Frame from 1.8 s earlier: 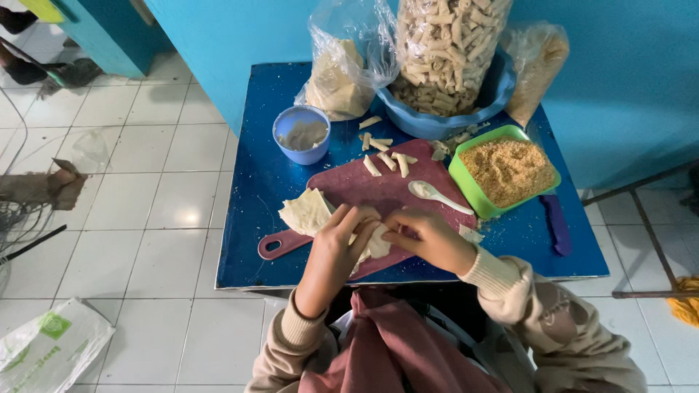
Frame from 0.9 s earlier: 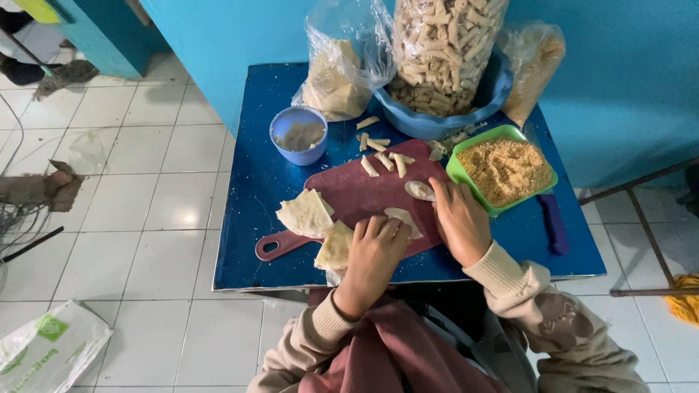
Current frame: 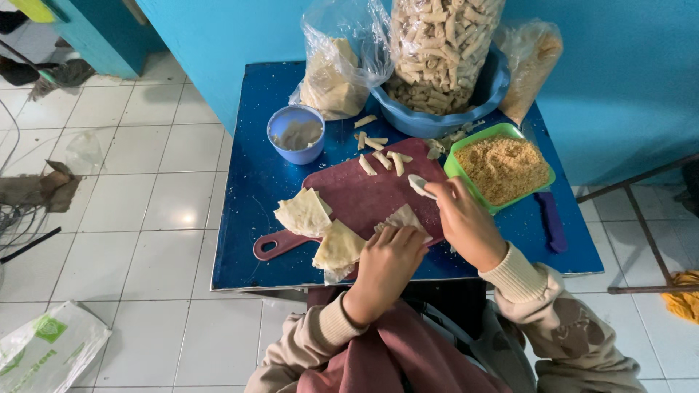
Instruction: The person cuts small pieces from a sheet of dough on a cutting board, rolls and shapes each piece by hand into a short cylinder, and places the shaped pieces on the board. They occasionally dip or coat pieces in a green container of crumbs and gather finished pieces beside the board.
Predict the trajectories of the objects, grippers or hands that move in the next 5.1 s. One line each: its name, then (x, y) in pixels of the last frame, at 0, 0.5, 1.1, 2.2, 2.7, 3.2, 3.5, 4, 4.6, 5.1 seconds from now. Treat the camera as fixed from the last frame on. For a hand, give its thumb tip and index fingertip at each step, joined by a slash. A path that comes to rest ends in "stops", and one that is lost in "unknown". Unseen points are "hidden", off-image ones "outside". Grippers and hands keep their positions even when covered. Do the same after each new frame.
white plastic spoon: (427, 191) (425, 207) (434, 192) stops
left hand: (425, 248)/(422, 237) (409, 249)/(411, 224) (406, 242)/(412, 220) (390, 235)/(381, 227) (395, 236)/(383, 220) (399, 241)/(386, 215) (400, 236)/(388, 218) (398, 238)/(396, 223) (406, 241)/(405, 224) (412, 244)/(413, 227)
right hand: (441, 205)/(430, 187) (432, 223)/(415, 209) (441, 208)/(430, 193) (473, 179)/(474, 172) (444, 202)/(447, 199) (410, 239)/(403, 226) (413, 234)/(413, 224) (426, 236)/(430, 227) (436, 231)/(448, 221) (430, 238)/(437, 229)

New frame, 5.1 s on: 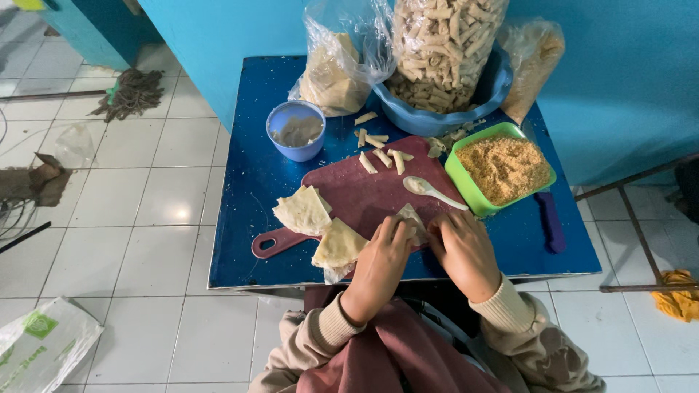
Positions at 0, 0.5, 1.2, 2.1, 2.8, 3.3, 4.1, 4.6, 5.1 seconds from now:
yellowish stack of dough sheets: (337, 246) (337, 246) (337, 246) (337, 246) (337, 246) (337, 246) (337, 246) (355, 242) (355, 242)
small thin dough wrapper: (413, 225) (409, 222) (407, 218) (403, 216) (404, 215) (410, 219) (404, 211) (389, 181) (367, 126)
left hand: (410, 242)/(411, 225) (399, 243)/(404, 205) (398, 230)/(397, 224) (401, 231)/(397, 208) (392, 221)/(400, 205) (396, 231)/(400, 214) (331, 213)/(345, 191) (376, 249)/(363, 239) (368, 244)/(357, 241)
right hand: (428, 237)/(435, 228) (413, 240)/(413, 224) (411, 240)/(410, 225) (411, 232)/(411, 219) (418, 225)/(415, 211) (419, 230)/(417, 214) (413, 223)/(409, 206) (401, 189)/(395, 176) (389, 243)/(381, 230)

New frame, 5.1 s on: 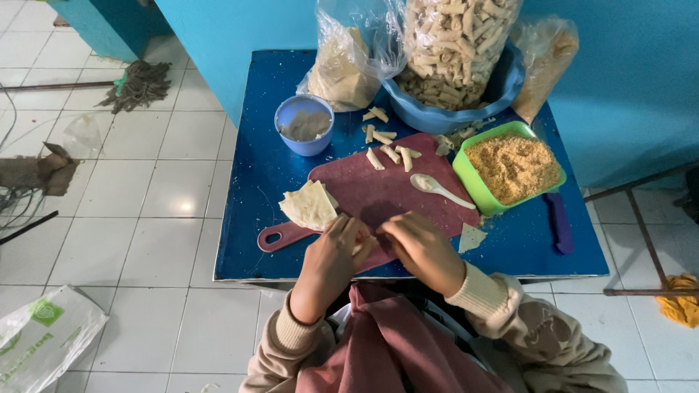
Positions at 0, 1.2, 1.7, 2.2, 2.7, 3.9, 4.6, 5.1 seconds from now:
white plastic spoon: (438, 189) (432, 190) (420, 198) (416, 192) (412, 194) (435, 192) stops
yellowish stack of dough sheets: (360, 238) (335, 243) stops
left hand: (373, 241)/(361, 237) (418, 223)/(408, 217) (411, 243)/(408, 233) (408, 244)/(408, 234) (406, 243)/(406, 233) (406, 243)/(406, 234) (388, 234)/(373, 220) (387, 232)/(376, 223)
right hand: (394, 240)/(386, 227) (444, 201)/(436, 175) (434, 217)/(414, 198) (422, 209)/(410, 195) (415, 206)/(408, 194) (491, 174)/(494, 173) (449, 191)/(451, 188) (406, 231)/(400, 221)

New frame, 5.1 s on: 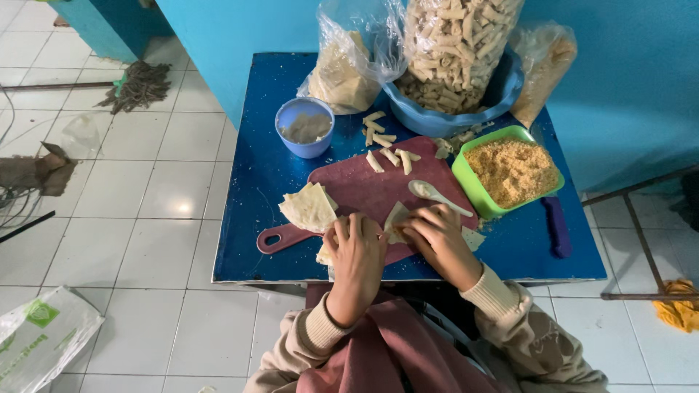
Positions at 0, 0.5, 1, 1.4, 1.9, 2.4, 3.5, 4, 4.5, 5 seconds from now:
yellowish stack of dough sheets: (325, 251) (325, 251) (325, 251) (325, 251) (325, 251) (325, 251) (325, 251) (325, 251) (325, 251) (361, 244)
small thin dough wrapper: (399, 222) (403, 226) (403, 223) (399, 219) (398, 220) (399, 218) (398, 212) (397, 211) (391, 204) hidden
left hand: (386, 235)/(374, 225) (387, 229)/(382, 225) (397, 233)/(392, 229) (399, 234)/(394, 224) (394, 245)/(395, 231) (400, 232)/(390, 225) (396, 226)/(395, 216) (387, 223)/(391, 204) (338, 230)/(345, 216) (368, 250)/(362, 237)
right hand: (405, 234)/(399, 224) (428, 227)/(425, 216) (418, 233)/(424, 226) (410, 239)/(407, 228) (408, 248)/(406, 234) (408, 230)/(409, 225) (411, 226)/(409, 213) (410, 233)/(404, 218) (403, 214)/(396, 193) (394, 171)/(392, 152)

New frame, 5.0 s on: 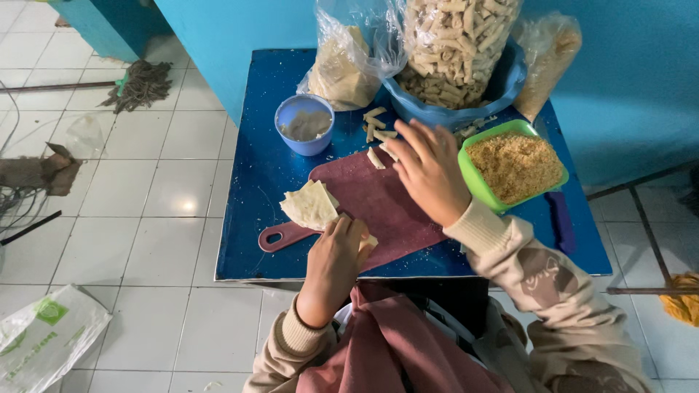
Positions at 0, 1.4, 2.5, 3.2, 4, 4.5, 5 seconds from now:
white plastic spoon: hidden (422, 203) (424, 185) (426, 196) stops
yellowish stack of dough sheets: (363, 241) (334, 245) stops
left hand: (370, 247)/(364, 234) (404, 244)/(406, 232) (400, 249)/(408, 230) (403, 248)/(408, 231) (380, 232)/(369, 217) (386, 239)/(371, 224) (392, 235)/(377, 225)
right hand: (396, 167)/(393, 148) (448, 218)/(423, 199) (428, 199)/(424, 187) (488, 183)/(482, 166) (471, 179)/(473, 174) (401, 229)/(399, 218) (397, 226)/(401, 219)

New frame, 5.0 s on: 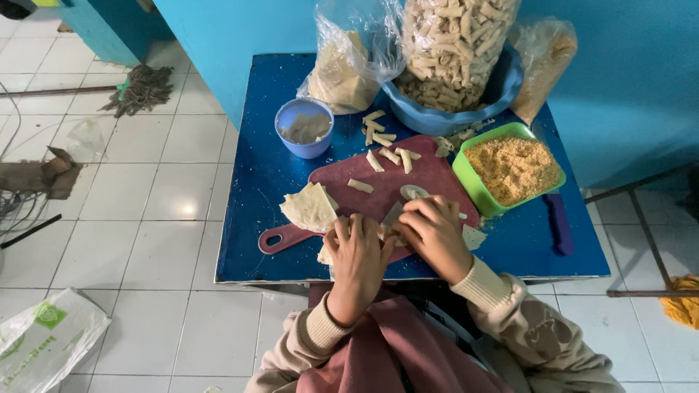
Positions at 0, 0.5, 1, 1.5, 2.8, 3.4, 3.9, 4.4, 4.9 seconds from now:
left hand: (392, 237)/(377, 228) (397, 231)/(388, 222) (398, 235)/(396, 224) (393, 245)/(396, 231) (398, 221)/(391, 219) (396, 224)/(392, 210) (395, 223)/(393, 214) (389, 222)/(388, 214) (386, 236)/(392, 218)
right hand: (396, 228)/(401, 222) (423, 230)/(426, 223) (414, 228)/(412, 218) (406, 248)/(404, 234) (408, 224)/(409, 219) (408, 231)/(406, 218) (415, 224)/(412, 209) (411, 232)/(405, 214) (410, 234)/(409, 223)

